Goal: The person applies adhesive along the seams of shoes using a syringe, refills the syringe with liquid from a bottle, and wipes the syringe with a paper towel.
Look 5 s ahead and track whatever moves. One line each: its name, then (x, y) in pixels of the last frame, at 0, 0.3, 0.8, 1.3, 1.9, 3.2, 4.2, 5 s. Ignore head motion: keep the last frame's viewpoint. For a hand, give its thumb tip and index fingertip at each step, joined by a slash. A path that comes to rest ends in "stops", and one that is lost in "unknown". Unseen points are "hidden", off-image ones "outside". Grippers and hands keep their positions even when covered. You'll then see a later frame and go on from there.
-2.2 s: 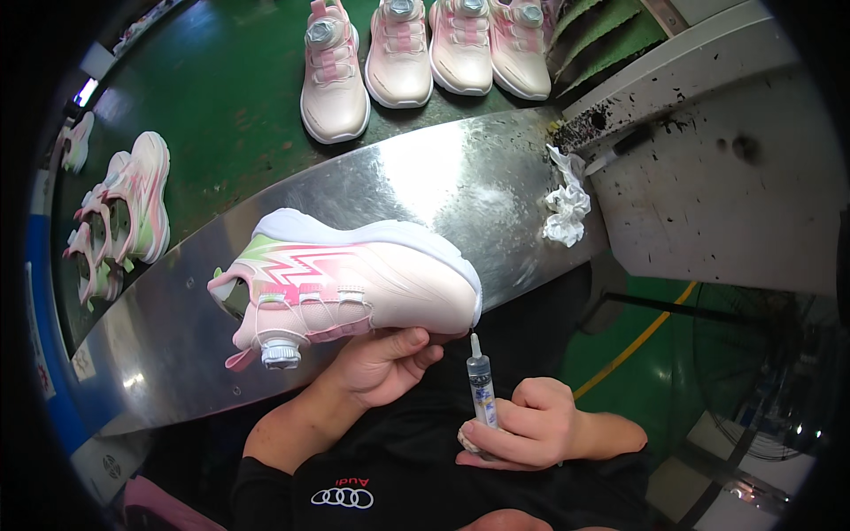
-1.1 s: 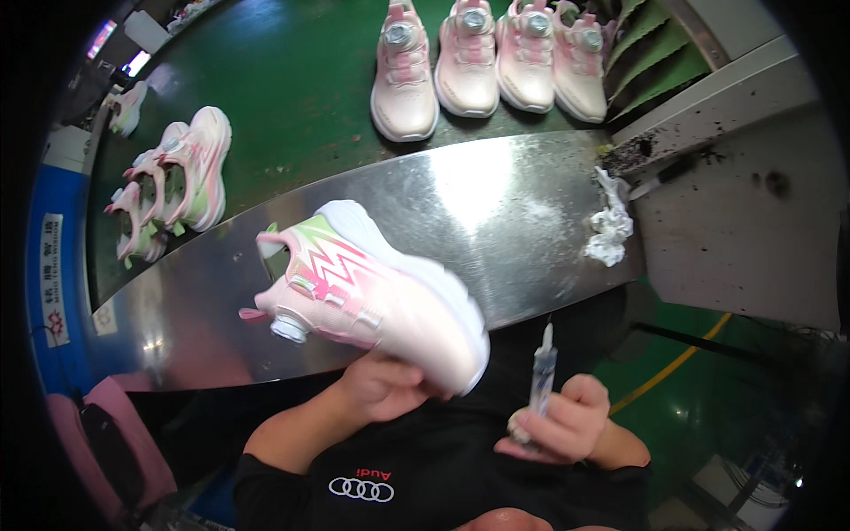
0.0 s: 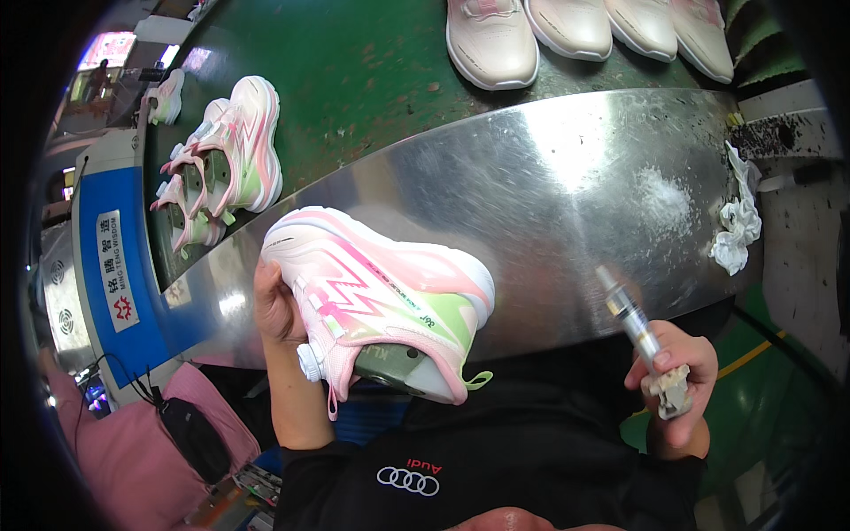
clear adhesive syringe: (640, 335) (563, 347) (538, 339) (541, 345) (680, 249) (654, 235) (693, 239) (599, 360)
pink and white sneaker: (375, 303) (377, 302) (375, 307) (374, 306) (374, 290) (453, 23) stops
pink and white sneaker: (247, 146) (247, 146) (247, 146) (247, 146) (247, 146) (247, 146) (362, 244) (348, 347)
left hand: (275, 262)/(302, 227) (277, 263)/(307, 227) (268, 267)/(302, 228) (269, 267)/(303, 229) (275, 279)/(294, 248) (282, 221)/(255, 206) (306, 276)/(275, 215) (340, 284)/(335, 182)
right hand: (664, 457)/(653, 360) (687, 419)/(595, 367) (664, 399)/(566, 355) (645, 431)/(565, 369) (692, 389)/(684, 272) (628, 305)/(648, 249) (667, 306)/(686, 258) outside/(640, 399)

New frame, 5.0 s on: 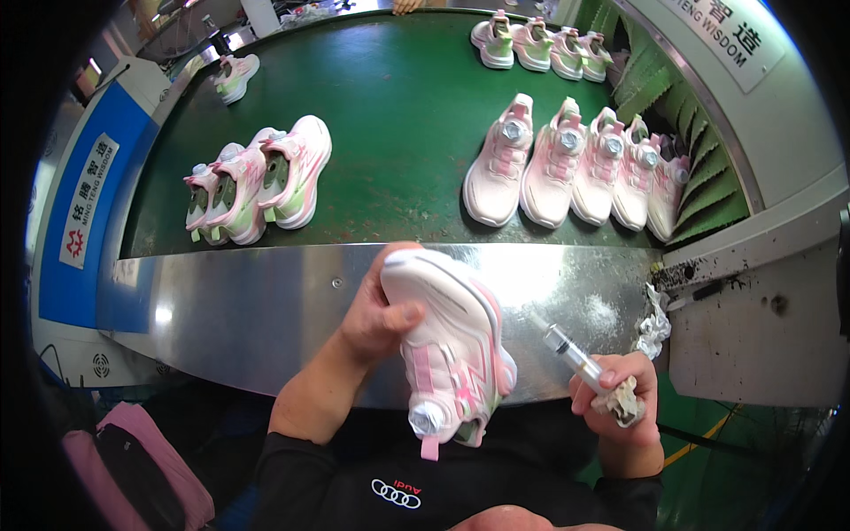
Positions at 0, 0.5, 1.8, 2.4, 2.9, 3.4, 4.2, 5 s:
clear adhesive syringe: (579, 361) (534, 374) (513, 369) (520, 417) (519, 418) (509, 411) (490, 417) (564, 474)
pink and white sneaker: (449, 345) (437, 364) (487, 322) (448, 326) (443, 329) (395, 347) (412, 383) (468, 374)
left hand: (418, 315)/(423, 250) (434, 375)/(446, 302) (380, 276)/(426, 257) (370, 252)/(407, 240) (368, 245)/(406, 239) (305, 283)/(333, 281) (340, 445)/(339, 398) (477, 453)/(503, 412)
right hand: (654, 456)/(602, 377) (661, 450)/(562, 394) (567, 441)/(522, 396) (561, 482)/(534, 440) (554, 482)/(533, 441) (533, 475)/(522, 435) (498, 483)/(497, 443) outside/(569, 506)

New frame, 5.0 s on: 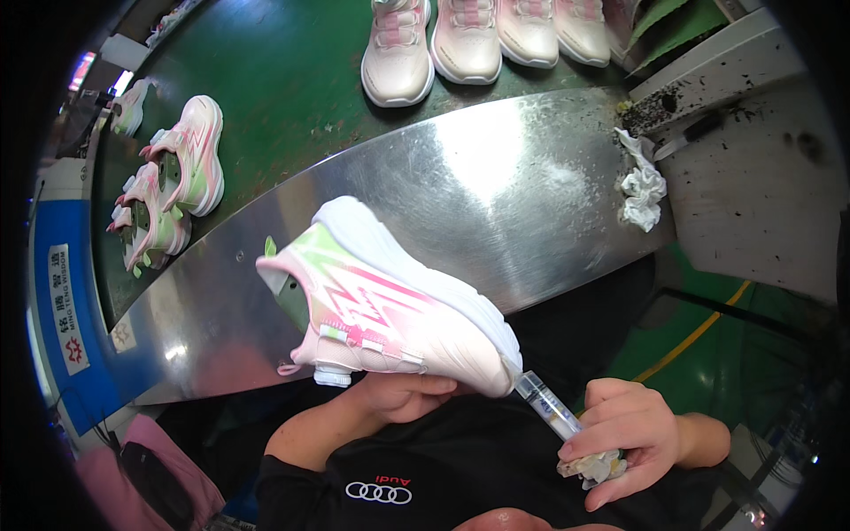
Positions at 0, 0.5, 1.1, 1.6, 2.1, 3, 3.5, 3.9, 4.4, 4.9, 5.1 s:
clear adhesive syringe: (552, 410) (575, 394) (548, 382) (542, 376) (578, 294) (549, 216) (547, 212) (559, 214) (586, 256) (533, 289) (459, 339)
pink and white sneaker: (392, 303) (417, 292) (414, 271) (415, 261) (360, 309) (322, 54) stops
pink and white sneaker: (193, 157) (193, 157) (193, 157) (193, 157) (193, 157) (193, 157) (195, 148) (252, 256) (302, 240) (348, 300) (347, 326)
left hand: (449, 390)/(475, 330) (484, 337)/(494, 262) (481, 313)/(504, 270) (477, 310)/(506, 270) (375, 408)/(413, 343) (215, 225)/(206, 219) (195, 170)/(160, 158) (265, 335)/(200, 296) (239, 193)/(239, 206) (303, 275)/(297, 186) (329, 318)/(307, 218)
right hand: (581, 508)/(562, 457) (564, 487)/(569, 441) (525, 439)/(537, 420) (526, 417)/(533, 408) (547, 356)/(565, 319) (527, 287)/(544, 240) (522, 283)/(538, 237) (532, 280)/(548, 237) (577, 302)/(578, 249) (647, 448)/(552, 304) (693, 471)/(507, 394)

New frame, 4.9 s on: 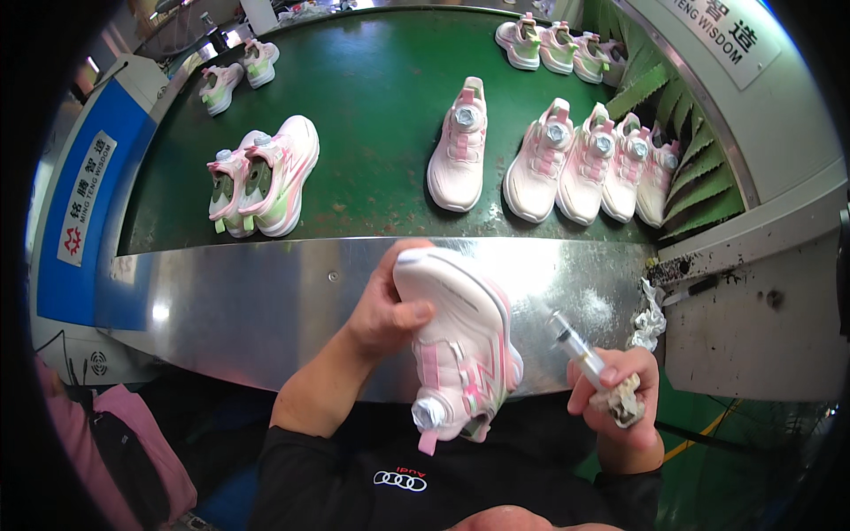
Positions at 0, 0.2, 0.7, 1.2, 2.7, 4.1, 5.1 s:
clear adhesive syringe: (587, 360) (557, 372) (543, 372) (540, 361) (529, 417) (497, 407) (552, 469)
pink and white sneaker: (458, 342) (458, 360) (458, 369) (449, 353) (435, 327) (395, 374) (450, 372)
left hand: (427, 314)/(434, 248) (434, 351)/(442, 275) (443, 376)/(454, 297) (425, 346)/(435, 271) (381, 251)/(421, 239) (335, 406)/(338, 368) (458, 448)/(487, 409)
right hand: (637, 463)/(597, 368) (672, 453)/(588, 394) (661, 435)/(565, 387) (628, 436)/(559, 384) (571, 479)/(543, 442) (505, 472)/(503, 433) outside/(561, 499)

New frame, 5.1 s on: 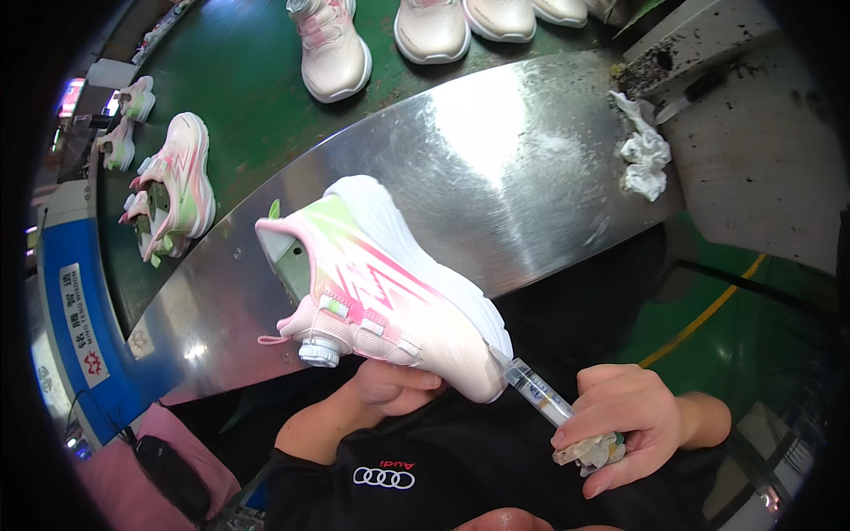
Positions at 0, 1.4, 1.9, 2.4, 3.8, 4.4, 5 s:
clear adhesive syringe: (543, 397) (562, 371) (552, 369) (591, 355) (547, 187) (618, 206) (529, 247)
pink and white sneaker: (388, 292) (418, 239) (414, 237) (386, 251) (338, 33) stops
pink and white sneaker: (181, 179) (181, 179) (181, 179) (181, 179) (181, 179) (203, 152) (243, 159)
pink and white sneaker: hidden hidden hidden hidden (143, 241) (143, 241) (155, 225)
left hand: (433, 380)/(464, 316) (485, 298)/(506, 254) (479, 297)/(503, 248) (444, 324)/(482, 272) (240, 203)/(232, 186) (229, 171)/(187, 159) (173, 274)/(141, 281)
right hand: (577, 498)/(557, 443) (540, 426)/(547, 410) (530, 415)/(537, 404) (548, 417)/(566, 400) (531, 263)/(538, 216) (630, 247)/(631, 242) (539, 271)/(537, 255)

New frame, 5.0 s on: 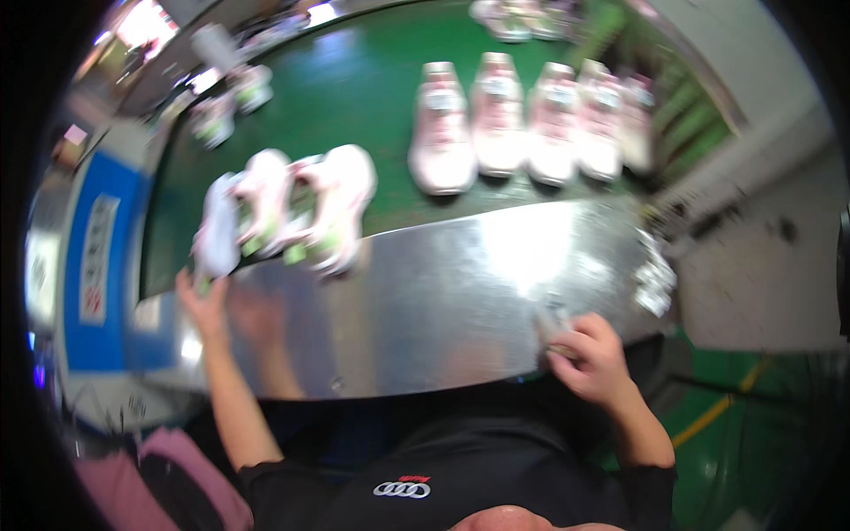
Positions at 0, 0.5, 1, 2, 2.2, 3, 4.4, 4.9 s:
clear adhesive syringe: (551, 339) (540, 328) (527, 327) (548, 321) (564, 320) (596, 331) (505, 332) (514, 328)
pink and white sneaker: (332, 208) (332, 208) (332, 208) (297, 204) (310, 243) (429, 281) (441, 343) (432, 335)
pink and white sneaker: (216, 228) (204, 219) (216, 215) hidden hidden (244, 202) stops
left hand: (218, 280)/(182, 271) (230, 244)/(210, 229) (220, 232)/(209, 217) (298, 217)/(291, 204) (303, 225)/(299, 212) (414, 214)/(410, 199) (424, 348)/(424, 268) (415, 334)/(412, 256)
right hand: (555, 358)/(557, 344) (534, 363)/(536, 354) (523, 364)/(524, 355) (527, 367)/(536, 327) (542, 360)/(553, 320) (580, 389)/(588, 342) (623, 402)/(530, 348) (611, 401)/(539, 347)

